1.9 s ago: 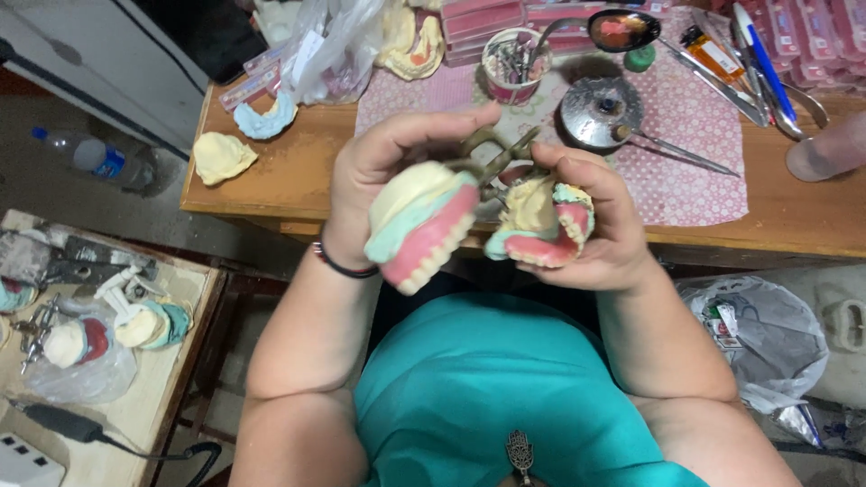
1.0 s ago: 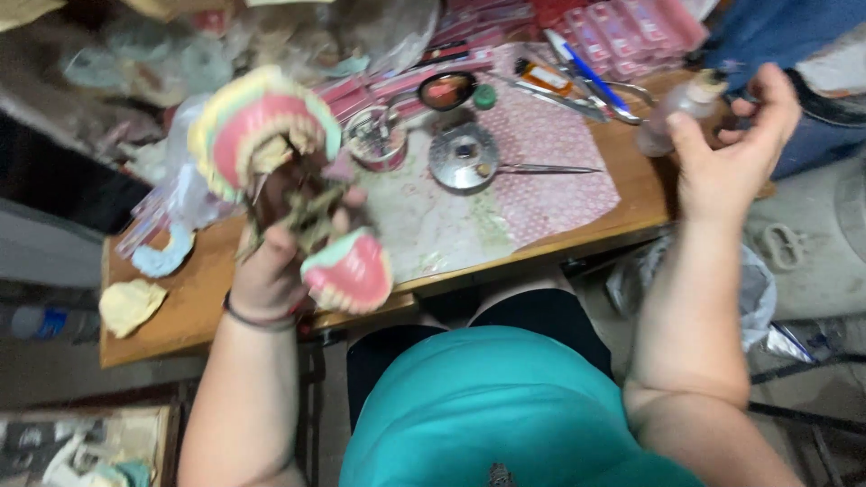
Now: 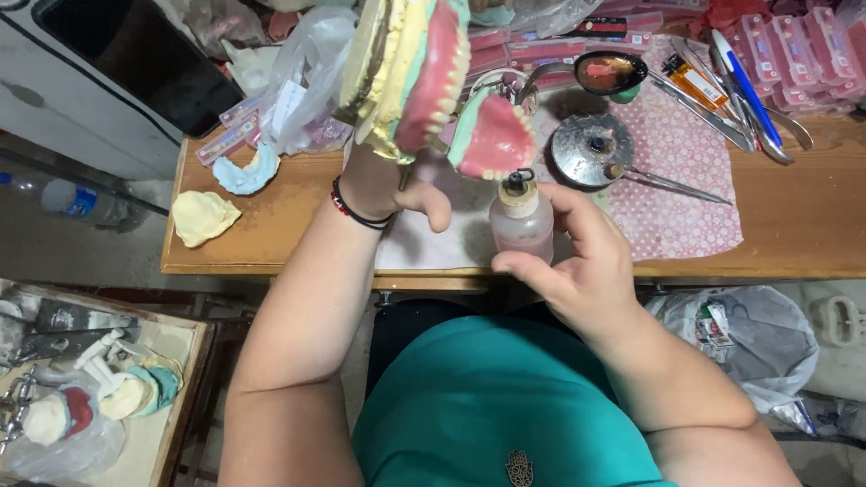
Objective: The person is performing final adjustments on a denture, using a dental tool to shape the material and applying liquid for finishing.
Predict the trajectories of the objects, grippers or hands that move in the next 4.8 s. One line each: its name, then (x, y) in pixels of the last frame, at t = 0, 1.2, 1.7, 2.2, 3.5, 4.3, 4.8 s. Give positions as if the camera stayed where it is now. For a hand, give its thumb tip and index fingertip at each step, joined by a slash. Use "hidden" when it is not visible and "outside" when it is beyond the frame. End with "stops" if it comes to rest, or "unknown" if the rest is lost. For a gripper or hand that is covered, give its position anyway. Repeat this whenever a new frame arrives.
brass dental articulator with pink dentures: (433, 97) (436, 100) (413, 88) (420, 83) (418, 85) (414, 98) (413, 109)
translucent plastic bottle with nozzle: (521, 223) (530, 236) (541, 219) (523, 216) (520, 223) (518, 224) (510, 225)
left hand: (373, 183)/(434, 63) (412, 102)/(451, 84) (399, 158)/(414, 36) (395, 152)/(414, 31) (327, 108)/(443, 49) (310, 97)/(444, 67) (310, 100)/(450, 63)
right hand: (492, 261)/(530, 191) (496, 265)/(547, 204) (501, 239)/(561, 194) (486, 239)/(546, 189) (494, 260)/(540, 190) (495, 266)/(528, 197) (492, 269)/(518, 199)

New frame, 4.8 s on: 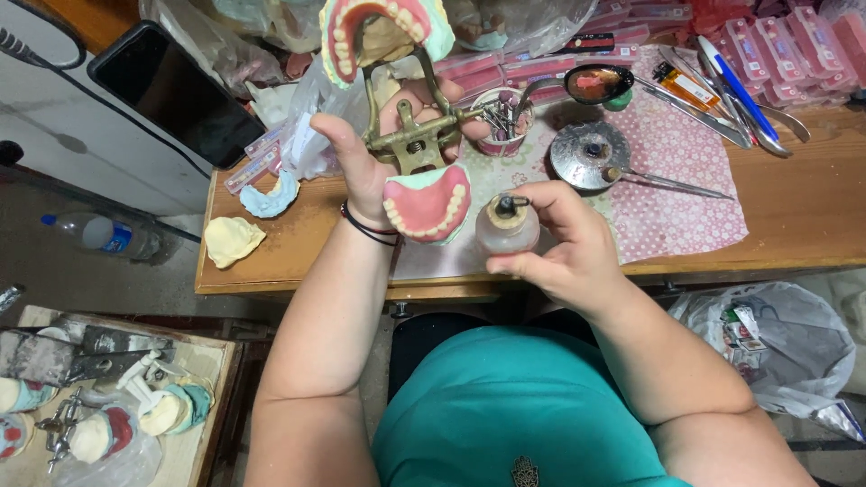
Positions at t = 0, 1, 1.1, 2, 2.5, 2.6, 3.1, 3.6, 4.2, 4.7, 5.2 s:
brass dental articulator with pink dentures: (409, 129) (415, 143) (416, 147) (397, 162) (381, 152) (380, 150) (385, 137) (415, 135) (416, 133) (415, 136) (383, 192)
translucent plastic bottle with nozzle: (507, 229) (505, 226) (503, 232) (513, 245) (505, 247) (510, 235) (529, 222) (523, 217) (515, 235) (545, 219) (530, 209)
left hand: (318, 127)/(439, 86) (317, 143)/(448, 96) (320, 150)/(443, 100) (305, 181)/(379, 95) (290, 177)/(386, 83) (291, 176)/(385, 78) (306, 164)/(400, 77) (376, 185)/(424, 86) (381, 203)/(409, 83) (386, 227)/(382, 95) (419, 271)/(351, 133)
right hand: (491, 269)/(511, 203) (493, 269)/(507, 202) (493, 276)/(502, 208) (498, 286)/(512, 213) (492, 289)/(501, 219) (495, 280)/(507, 206) (508, 258)/(532, 197) (496, 253)/(523, 190) (488, 273)/(512, 204) (513, 256)/(547, 186) (493, 254)/(539, 176)

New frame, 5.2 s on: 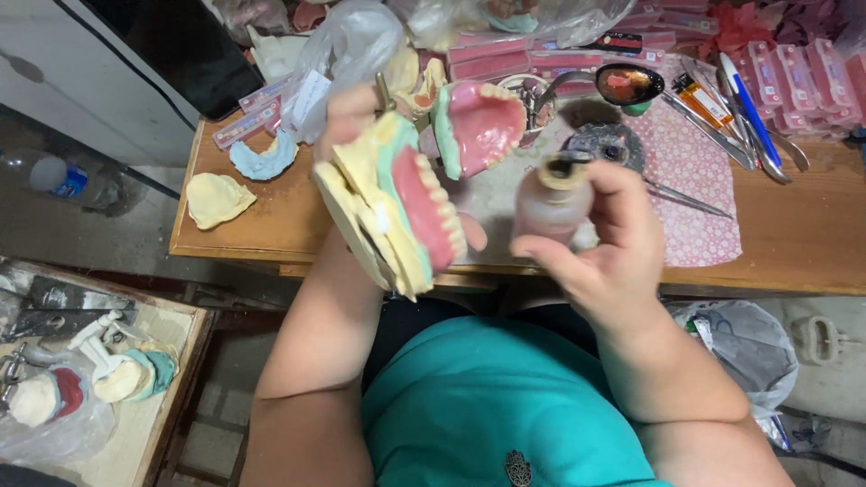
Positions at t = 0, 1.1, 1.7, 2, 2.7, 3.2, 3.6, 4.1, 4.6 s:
brass dental articulator with pink dentures: (413, 169) (327, 137) (321, 130) (183, 210) (428, 132) (499, 81) (505, 116) (498, 128) (506, 121)
translucent plastic bottle with nozzle: (553, 206) (817, 222) (829, 208) stops
thin metal wax carving tool: (685, 200) (685, 200) (685, 200) (685, 200) (690, 193) (727, 151) (694, 154) stops
left hand: (438, 258)/(388, 98) (438, 189)/(321, 92) (436, 140)/(307, 87) (357, 208)/(104, 139) (504, 170)/(435, 73) (516, 167)/(491, 36) (502, 184)/(508, 74) (489, 204)/(495, 98) (498, 216)/(519, 99)
right hand: (520, 248)/(578, 173) (836, 202)/(841, 186) (595, 274)/(590, 235) (371, 325)/(376, 209) (716, 205)/(714, 209) (710, 144)/(700, 130) (711, 142)/(676, 143) stops

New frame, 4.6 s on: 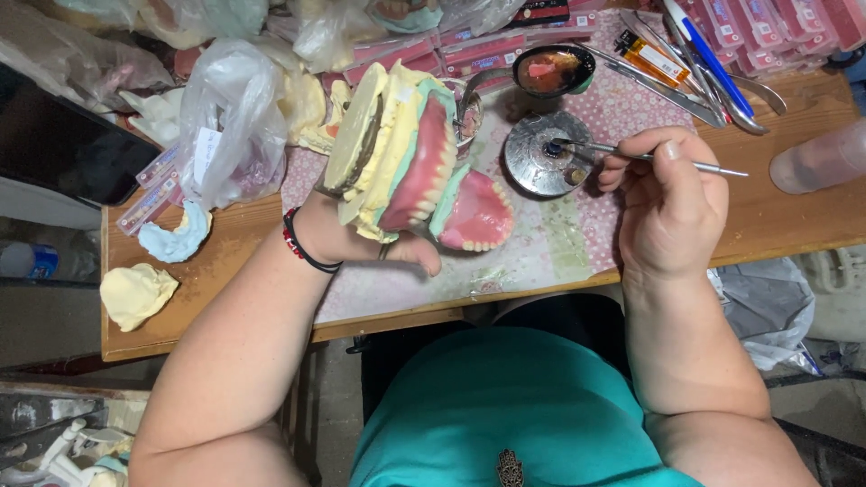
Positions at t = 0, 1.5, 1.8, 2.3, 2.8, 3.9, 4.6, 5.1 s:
brass dental articulator with pink dentures: (417, 169) (414, 163) (416, 162) (432, 160) (437, 155) (440, 158) (433, 159) (421, 164)
thin metal wax carving tool: (652, 158) (647, 150) (649, 150) (565, 226) (548, 244) (557, 230) (564, 235) (551, 256)
left hand: (440, 269)/(418, 150) (428, 270)/(415, 136) (431, 272)/(408, 128) (438, 276)/(436, 111) (459, 267)/(441, 112) (468, 267)/(442, 93) (443, 272)/(435, 119) (429, 277)/(415, 122)
right hand: (665, 145)/(630, 148) (659, 138)/(636, 140) (662, 139)/(639, 140) (569, 230)/(546, 219) (547, 246)/(525, 235) (555, 231)/(536, 223) (562, 239)/(542, 227) (554, 264)/(531, 245)

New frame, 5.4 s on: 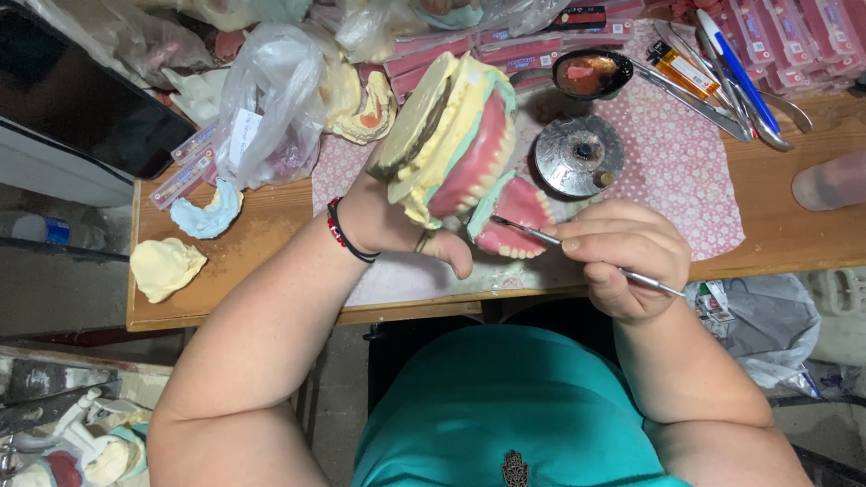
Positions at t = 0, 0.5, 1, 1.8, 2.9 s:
brass dental articulator with pink dentures: (460, 160) (449, 182) (442, 179) (450, 177) (465, 206)
thin metal wax carving tool: (589, 256) (685, 161) (691, 161) (687, 163) (611, 218)
left hand: (466, 276)/(464, 133) (472, 275)/(490, 175) (454, 285)/(479, 146) (442, 264)/(482, 159) (461, 172)/(443, 175)
right hand: (594, 266)/(567, 248) (699, 142)/(669, 148) (705, 142)/(672, 150) (706, 144)/(675, 153) (616, 225)/(598, 209)

